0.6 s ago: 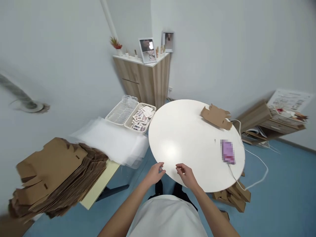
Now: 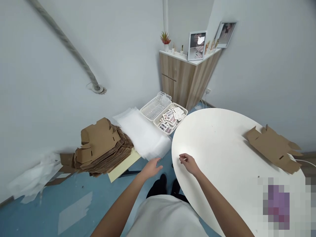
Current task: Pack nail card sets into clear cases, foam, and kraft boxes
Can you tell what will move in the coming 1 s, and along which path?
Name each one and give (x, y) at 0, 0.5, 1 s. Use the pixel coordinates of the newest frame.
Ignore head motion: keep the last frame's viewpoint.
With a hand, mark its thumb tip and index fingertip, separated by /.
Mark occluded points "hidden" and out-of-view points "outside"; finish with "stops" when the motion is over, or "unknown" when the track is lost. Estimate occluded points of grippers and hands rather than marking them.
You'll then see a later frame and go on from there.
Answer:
left hand: (162, 167)/(161, 159) (163, 133)/(164, 129) (165, 131)/(166, 131)
right hand: (181, 159)/(179, 158) (171, 133)/(169, 129) (169, 130)/(169, 130)

